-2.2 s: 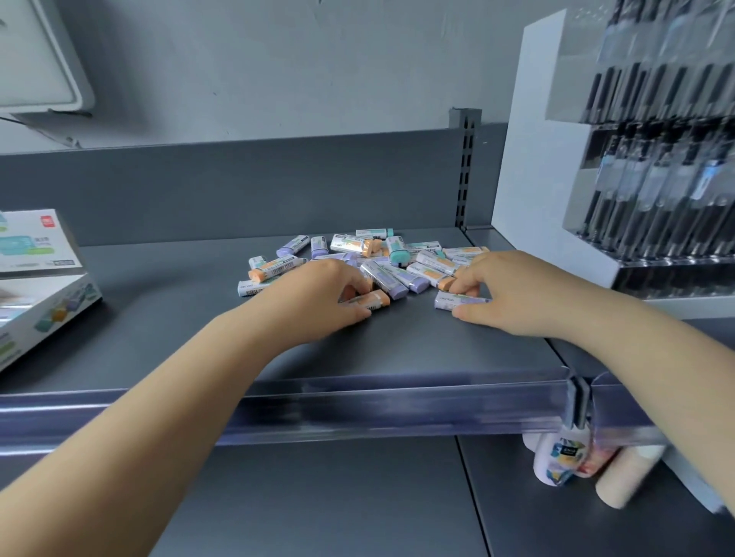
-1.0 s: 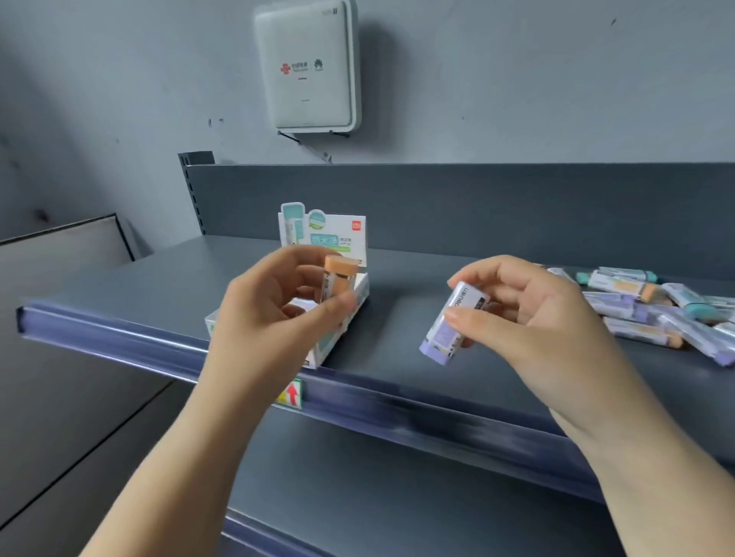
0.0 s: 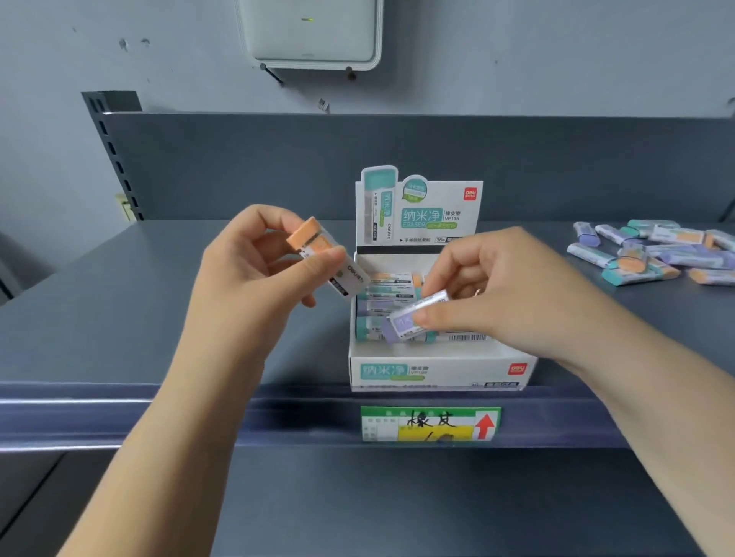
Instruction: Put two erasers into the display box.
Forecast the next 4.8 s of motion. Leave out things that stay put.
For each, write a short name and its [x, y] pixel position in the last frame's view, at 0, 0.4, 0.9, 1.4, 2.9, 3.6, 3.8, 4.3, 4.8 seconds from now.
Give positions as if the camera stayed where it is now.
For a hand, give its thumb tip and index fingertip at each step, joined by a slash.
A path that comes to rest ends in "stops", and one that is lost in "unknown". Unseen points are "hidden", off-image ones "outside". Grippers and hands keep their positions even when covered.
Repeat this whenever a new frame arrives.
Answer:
orange eraser in white sleeve: [330, 256] [319, 265] [336, 276] [349, 278] [383, 351] [387, 358] stops
purple eraser in white sleeve: [416, 316] [401, 332] [397, 328] [388, 338] [385, 344] stops
left hand: [342, 253]/[316, 241] [327, 261]/[305, 245] [344, 267]/[325, 255] [362, 277]/[335, 271] [362, 296]/[365, 285] [355, 289]/[358, 281] [401, 275]/[411, 254] outside/[733, 251] [664, 243]/[643, 230]
right hand: [399, 324]/[419, 306] [383, 333]/[409, 330] [380, 323]/[405, 326] [378, 336]/[393, 340] [383, 352]/[402, 352] [409, 325]/[399, 319] [492, 271]/[475, 265] outside outside

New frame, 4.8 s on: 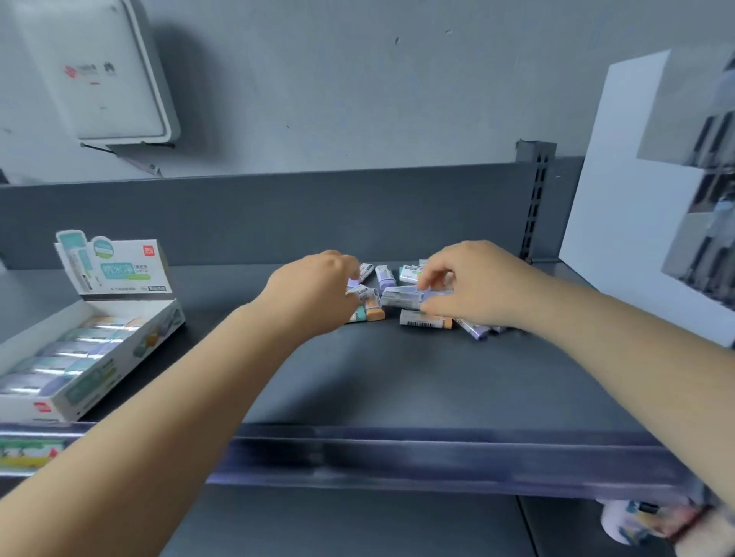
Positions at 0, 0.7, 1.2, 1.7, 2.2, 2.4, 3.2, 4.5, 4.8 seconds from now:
orange eraser in white sleeve: hidden [363, 297] [283, 268] [47, 303] outside outside [19, 330] [18, 392] [33, 395]
purple eraser in white sleeve: hidden [392, 301] [383, 270] [195, 318] [90, 335] [104, 351] [92, 387] stops
left hand: [356, 286]/[356, 274] [363, 306]/[360, 288] [293, 280]/[296, 264] [69, 311]/[67, 287] [0, 339]/outside outside/[16, 315] [20, 345]/[45, 316] [12, 382]/[33, 372] [0, 377]/[27, 379]
right hand: [420, 300]/[413, 290] [405, 303]/[399, 290] [360, 261]/[356, 254] [168, 312]/[164, 311] [37, 336]/[54, 328] [53, 347]/[63, 344] [55, 366]/[54, 369] [14, 385]/[34, 397] [36, 380]/[48, 395]

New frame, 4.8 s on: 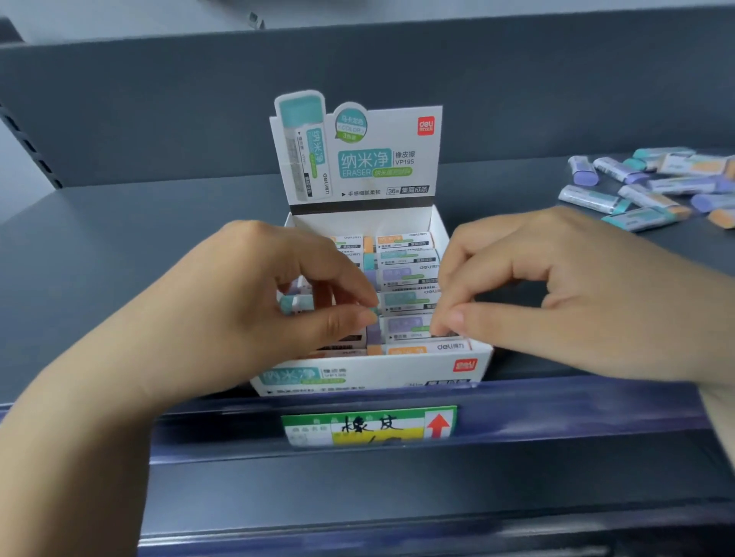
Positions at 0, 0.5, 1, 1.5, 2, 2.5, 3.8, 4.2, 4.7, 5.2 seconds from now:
teal eraser in white sleeve: [639, 218] [639, 218] [639, 218] [637, 218] [695, 230] [725, 249] [378, 175] [287, 207] [310, 231] [332, 249]
purple eraser in white sleeve: outside outside outside outside outside outside [581, 201] [444, 208] [413, 210] [400, 234]
left hand: [385, 326]/[390, 325] [648, 242]/[629, 197] outside [641, 227]/[628, 204] [682, 242]/[698, 224] [723, 262]/[721, 241] [394, 166]/[389, 123] [290, 197]/[274, 192] [322, 229]/[315, 216] [335, 243]/[334, 236]
right hand: [435, 325]/[423, 345] [688, 223]/[676, 220] outside outside outside outside [546, 199]/[583, 177] [425, 207]/[452, 189] [401, 214]/[421, 199] [387, 251]/[404, 217]

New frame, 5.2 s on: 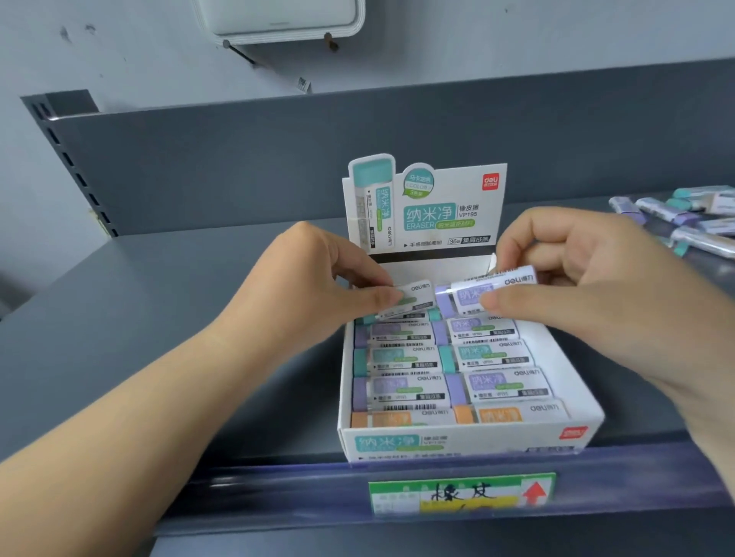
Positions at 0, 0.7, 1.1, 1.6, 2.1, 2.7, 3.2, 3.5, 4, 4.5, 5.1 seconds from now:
purple eraser in white sleeve: [486, 293] [442, 284] [395, 309] [395, 324] stops
orange eraser in white sleeve: outside outside outside outside outside outside outside outside outside outside [598, 286]
left hand: [402, 295]/[400, 288] [368, 265]/[386, 263] [336, 279]/[354, 283] [356, 281]/[376, 277] [407, 254]/[422, 232] outside outside outside outside outside [696, 296]/[677, 215]
right hand: [474, 310]/[481, 272] [443, 306]/[452, 278] [377, 314]/[409, 302] [391, 312]/[388, 315] [471, 249]/[460, 257] outside outside outside outside outside outside

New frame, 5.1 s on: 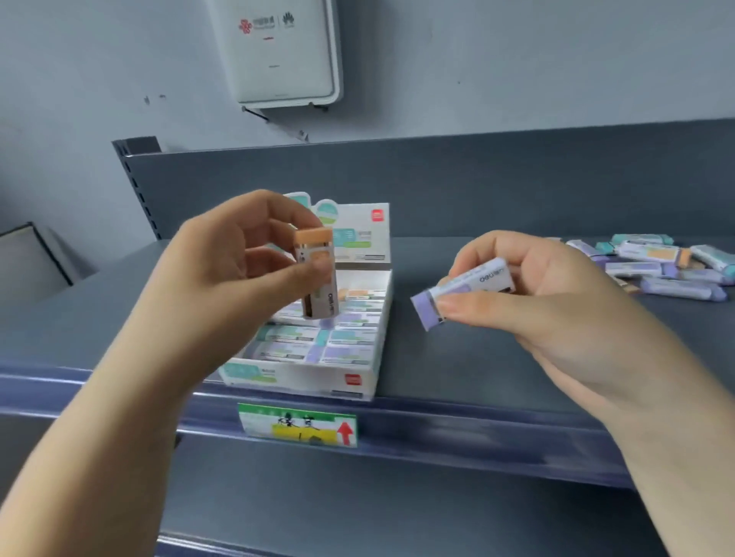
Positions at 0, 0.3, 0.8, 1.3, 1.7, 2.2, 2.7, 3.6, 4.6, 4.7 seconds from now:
orange eraser in white sleeve: [317, 273] [228, 283] [217, 288] [232, 297] [250, 320] [250, 352] [265, 356] hidden hidden hidden
purple eraser in white sleeve: [463, 293] [343, 296] [289, 331] [275, 350] [282, 344] stops
purple eraser in white sleeve: [630, 290] [630, 290] [630, 290] [630, 290] [630, 290] [630, 290] [630, 290] [630, 290] [628, 305] [630, 304]
left hand: [362, 283]/[341, 236] [242, 286]/[227, 262] [222, 291]/[214, 265] [236, 303]/[215, 279] [242, 319]/[240, 302] [233, 333]/[252, 334] [235, 334]/[258, 349] [648, 298]/[639, 270] [714, 302]/[709, 298] [719, 309]/[717, 299]
right hand: [438, 315]/[446, 292] [311, 309]/[324, 295] [258, 339]/[271, 330] [249, 340]/[257, 344] [245, 323]/[252, 317] [243, 348]/[241, 349] [288, 341]/[251, 351] [718, 286]/[707, 282] outside outside

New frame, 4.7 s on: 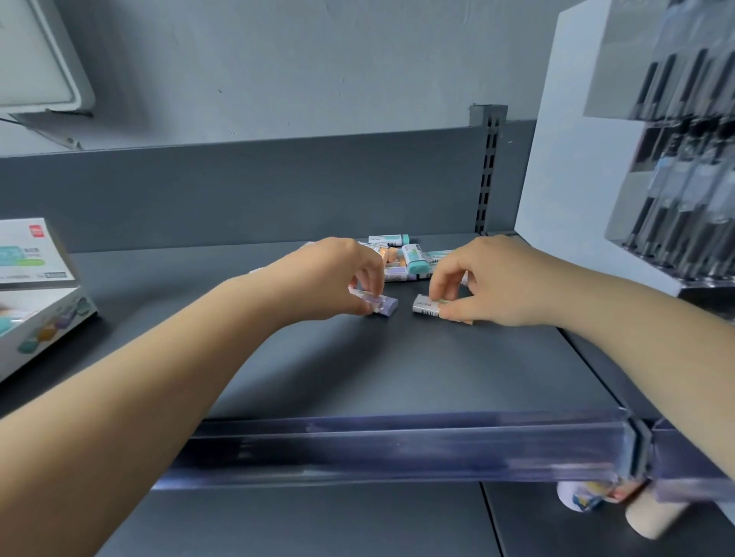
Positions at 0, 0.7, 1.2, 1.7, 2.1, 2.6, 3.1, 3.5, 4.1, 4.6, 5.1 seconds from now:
purple eraser in white sleeve: [376, 301] [303, 285] outside outside outside outside outside outside outside outside hidden
orange eraser in white sleeve: [440, 308] [410, 297] [139, 312] outside outside outside outside outside outside outside hidden
left hand: [377, 304]/[380, 295] [328, 281]/[339, 259] [13, 279]/[2, 253] outside outside outside outside outside outside outside [131, 310]/[160, 281]
right hand: [432, 311]/[424, 304] [380, 296]/[365, 288] [78, 308]/[79, 292] outside outside outside outside outside outside outside [220, 298]/[195, 300]

